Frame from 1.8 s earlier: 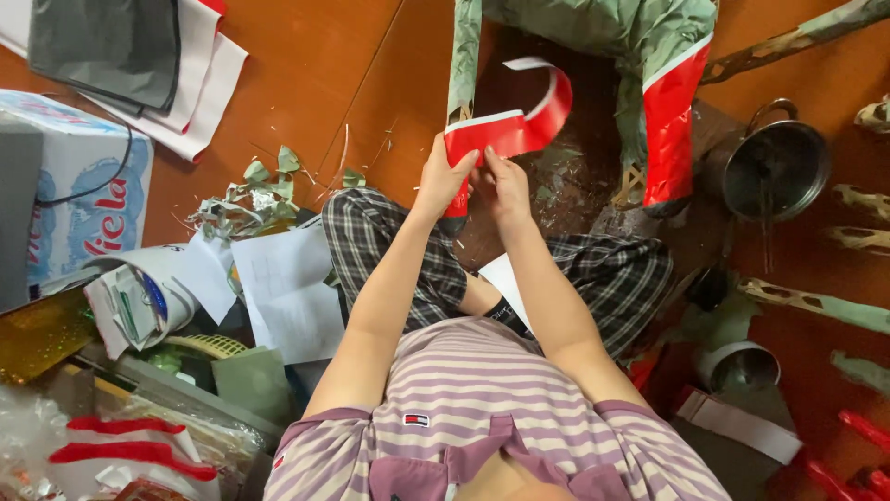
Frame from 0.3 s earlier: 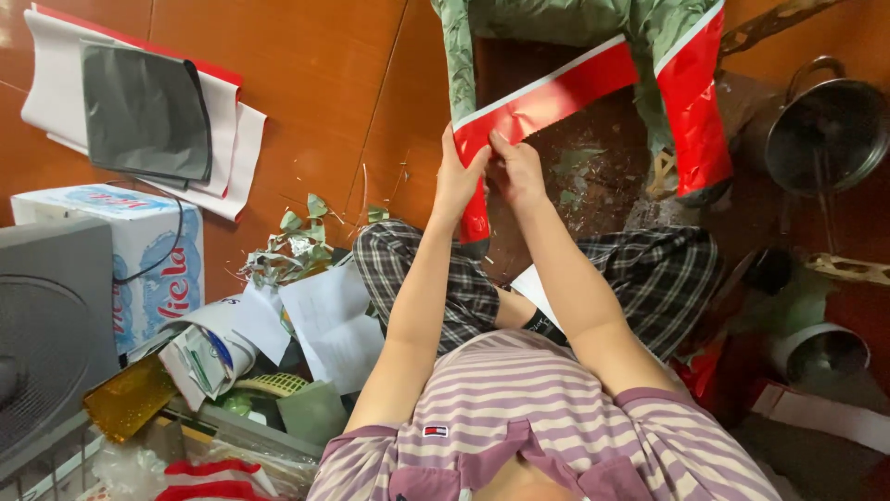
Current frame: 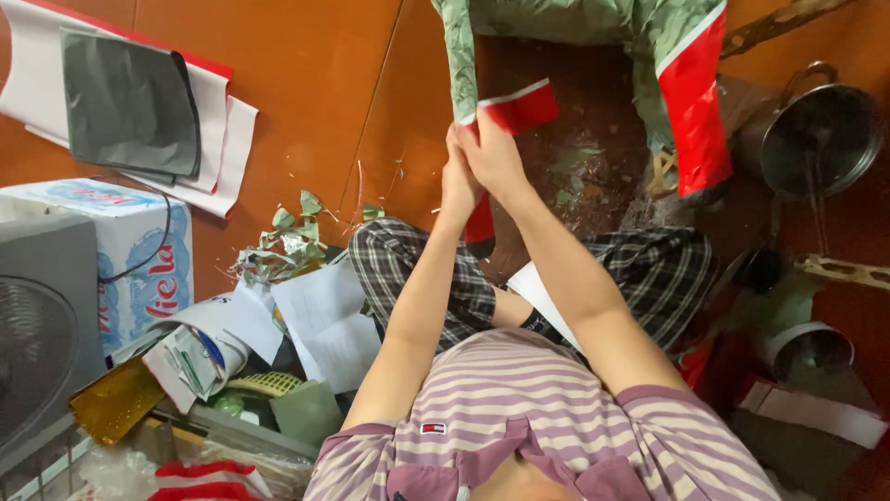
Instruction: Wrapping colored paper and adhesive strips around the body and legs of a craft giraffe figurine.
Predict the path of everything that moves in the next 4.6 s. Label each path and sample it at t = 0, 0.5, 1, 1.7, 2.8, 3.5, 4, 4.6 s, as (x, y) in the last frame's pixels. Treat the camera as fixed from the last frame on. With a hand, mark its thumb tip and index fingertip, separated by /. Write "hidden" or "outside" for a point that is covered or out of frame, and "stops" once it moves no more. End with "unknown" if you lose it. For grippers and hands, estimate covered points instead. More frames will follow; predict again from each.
green paper-covered bamboo giraffe figurine: (563, 17) (559, 4) (569, 8) outside outside outside outside (537, 14)
red paper strip with white edge: (512, 111) (442, 132) (519, 42) (458, 100) (447, 95) (432, 97) (440, 96) (446, 100)
thin glue stick applicator: hidden hidden hidden hidden hidden (794, 140) (769, 164) (486, 113)
left hand: (479, 159)/(453, 123) (490, 173)/(435, 124) (502, 85)/(469, 10) (474, 118)/(431, 81) (430, 84)/(393, 43) (435, 88)/(405, 57) (429, 75)/(423, 51) (415, 83)/(424, 59)
right hand: (469, 120)/(468, 110) (456, 101)/(446, 102) (479, 102)/(477, 100) (468, 91)/(467, 86) (706, 152)/(697, 149) (787, 176)/(792, 176) (787, 214)/(788, 198) (527, 147)/(523, 130)

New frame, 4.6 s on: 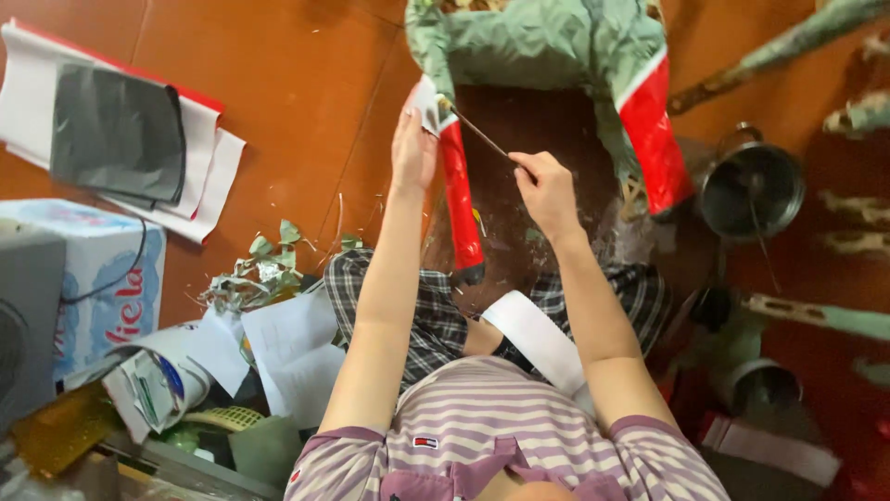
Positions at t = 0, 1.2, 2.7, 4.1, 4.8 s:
green paper-covered bamboo giraffe figurine: (528, 49) (530, 37) (529, 31) (538, 36) (505, 53)
red paper strip with white edge: (441, 122) (443, 114) (447, 109) (445, 117) (434, 62)
thin glue stick applicator: (480, 135) (523, 134) hidden hidden hidden
left hand: (413, 105)/(422, 83) (435, 117)/(424, 74) (468, 147)/(441, 124) (458, 141)/(423, 109) (450, 216)/(460, 212)
right hand: (518, 169)/(514, 152) (561, 199)/(550, 176) (459, 86)/(462, 103) (442, 51)/(430, 91) (451, 155)/(448, 138)

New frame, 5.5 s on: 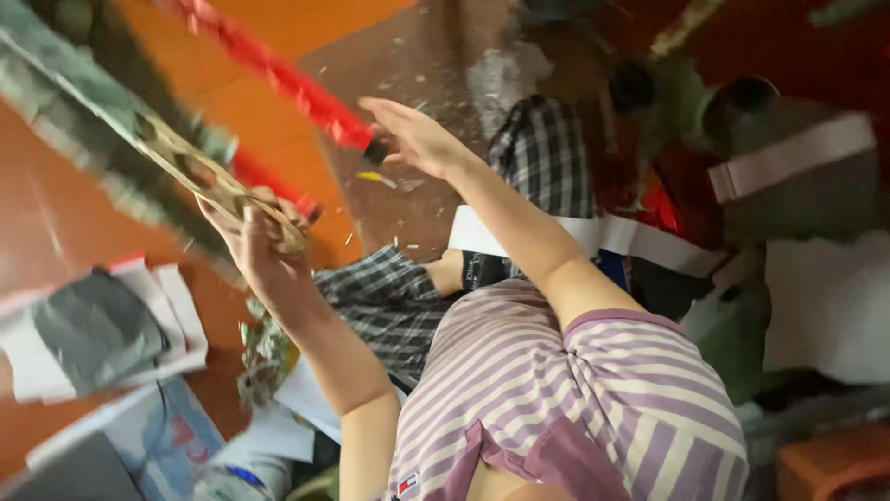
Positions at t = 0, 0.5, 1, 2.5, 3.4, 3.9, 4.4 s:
green paper-covered bamboo giraffe figurine: (83, 125) (203, 118) (212, 103) (199, 112) (196, 126) stops
red paper strip with white edge: (209, 21) (338, 122) (332, 115) (327, 115) (323, 127) stops
stack of black paper sheets: hidden hidden (680, 293) (680, 286) (635, 98) (634, 102) (615, 101)
left hand: (250, 216)/(208, 180) (348, 184)/(320, 163) (322, 216)/(335, 211) (335, 223)/(335, 217) (342, 231)/(338, 225) (343, 233)/(340, 226) (346, 231)/(346, 226)
right hand: (379, 109)/(363, 105) (717, 174)/(713, 192) (755, 277)/(755, 270) (700, 267)/(696, 258) (688, 107)/(706, 104) (679, 103)/(704, 100) (676, 101)/(686, 102)

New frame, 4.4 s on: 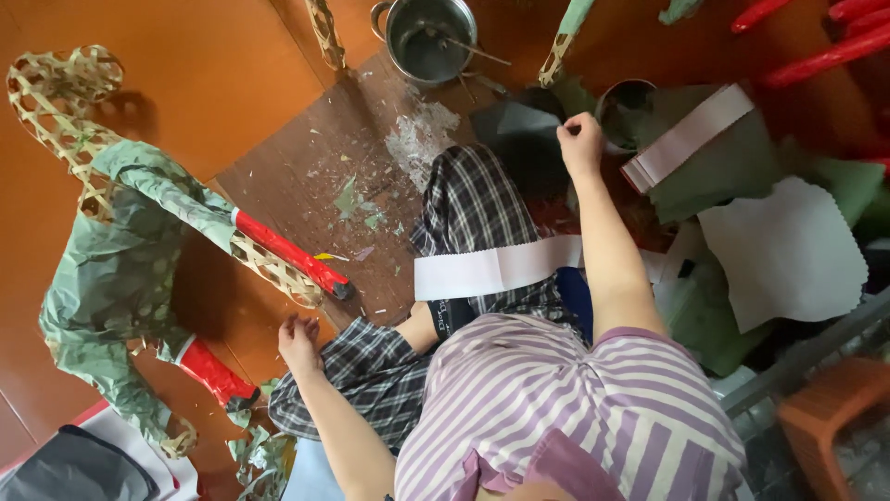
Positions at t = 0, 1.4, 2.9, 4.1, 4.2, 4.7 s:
green paper-covered bamboo giraffe figurine: (111, 264) (111, 264) (119, 342) (149, 381) (152, 379) (144, 366)
small black paper sheet: (526, 122) (321, 296) (284, 296) (325, 289) (329, 285) (344, 266)
left hand: (295, 315)/(295, 310) (303, 326)/(299, 314) (302, 289)/(297, 280) (306, 280)/(286, 266) (306, 277)/(287, 265) (311, 273)/(291, 261)
right hand: (561, 125)/(569, 123) (349, 277)/(347, 276) (282, 273)/(293, 264) (352, 294)/(341, 280) (362, 285)/(356, 273) (360, 293)/(366, 296)

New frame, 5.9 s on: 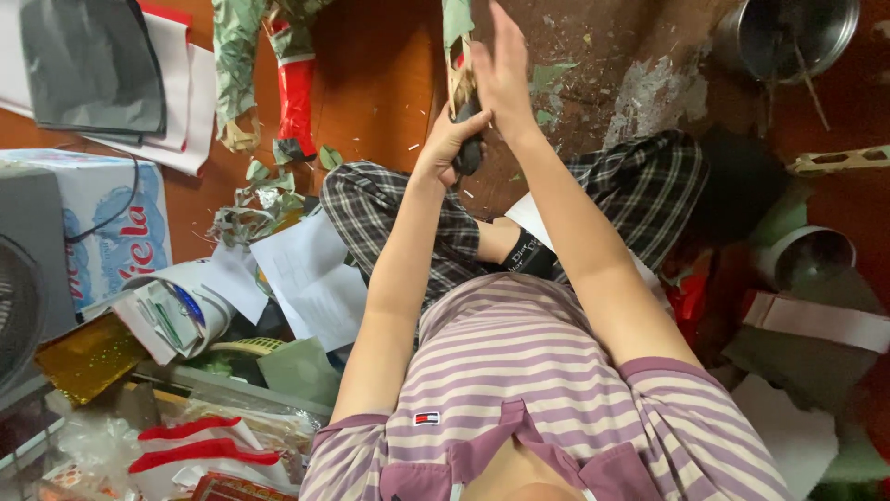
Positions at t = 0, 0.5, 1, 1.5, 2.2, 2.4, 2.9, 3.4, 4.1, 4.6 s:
green paper-covered bamboo giraffe figurine: (278, 17) outside outside outside outside outside (262, 24) (270, 52) (272, 39) (278, 30)
red paper strip with white edge: hidden (559, 226) (556, 231) (523, 218) (727, 106) (720, 108) (622, 145) (576, 161) (581, 128) (594, 108)
long white-backed paper strip: (535, 223) (535, 223) (666, 280) (557, 240) (513, 244) stops
small black paper sheet: (469, 142) (468, 128) (471, 136) (461, 135) (460, 147) (460, 148) (473, 139) hidden hidden (474, 163)
left hand: (487, 108)/(478, 91) (485, 109)/(476, 89) (484, 113)/(482, 114) (477, 116)/(475, 105) (476, 125)/(469, 98) (476, 124)/(469, 107) (455, 82)/(489, 101) (428, 116)/(454, 119) (441, 121)/(452, 129) (448, 128)/(451, 113)
right hand: (475, 44)/(495, 2) (557, 208)/(578, 200) (561, 207)/(567, 199) (529, 192)/(519, 180) (741, 27)/(763, 10) (728, 15)/(727, 14) (515, 122)/(496, 105) (481, 160)/(454, 132) (514, 137)/(521, 136) (514, 137)/(517, 137)

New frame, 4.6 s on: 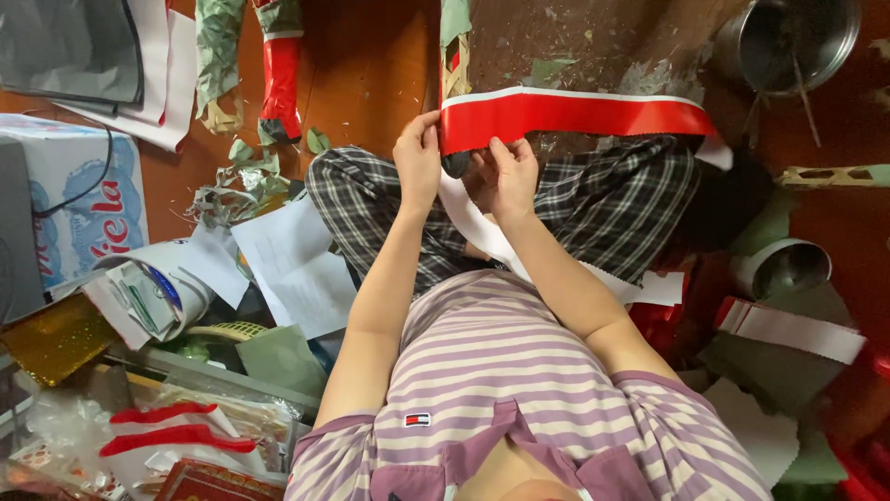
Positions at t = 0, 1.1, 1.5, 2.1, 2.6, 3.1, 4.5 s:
green paper-covered bamboo giraffe figurine: (257, 14) (279, 4) (310, 12) outside outside (292, 0) outside
red paper strip with white edge: (577, 114) (550, 128) (445, 143) (497, 56) (520, 88) (575, 113) (534, 83)
small black paper sheet: (456, 163) (470, 168) (474, 199) (465, 192) (457, 186) hidden (451, 201)
left hand: (432, 126)/(435, 111) (458, 125)/(448, 96) (409, 144)/(355, 113) (488, 118)/(483, 79) (480, 131)/(463, 111) (482, 131)/(466, 110) (475, 115)/(438, 75)
right hand: (497, 139)/(501, 139) (450, 103)/(446, 103) (462, 135)/(460, 120) (501, 117)/(494, 115) (563, 103)/(559, 92) (476, 113)/(473, 102) (492, 103)/(482, 104)

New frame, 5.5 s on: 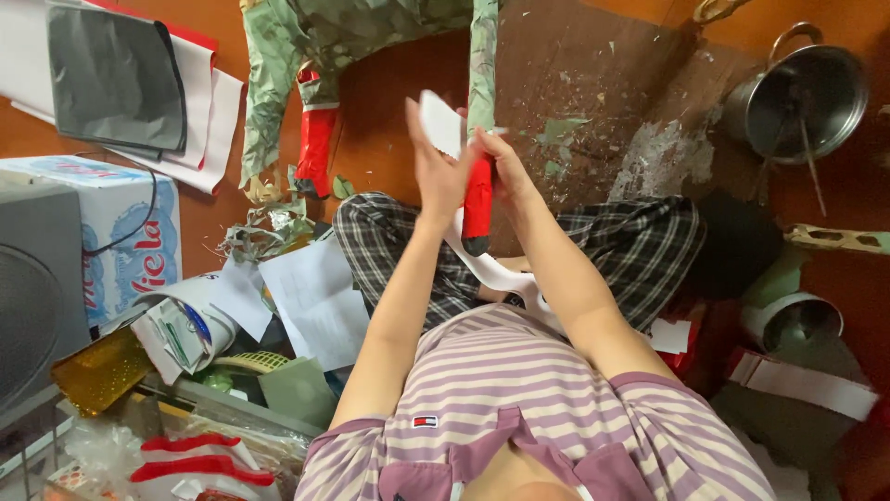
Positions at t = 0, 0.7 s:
red paper strip with white edge: (452, 136) (547, 90)
left hand: (473, 140)/(406, 103) (489, 138)/(459, 100)
right hand: (478, 126)/(462, 116) (498, 126)/(492, 133)

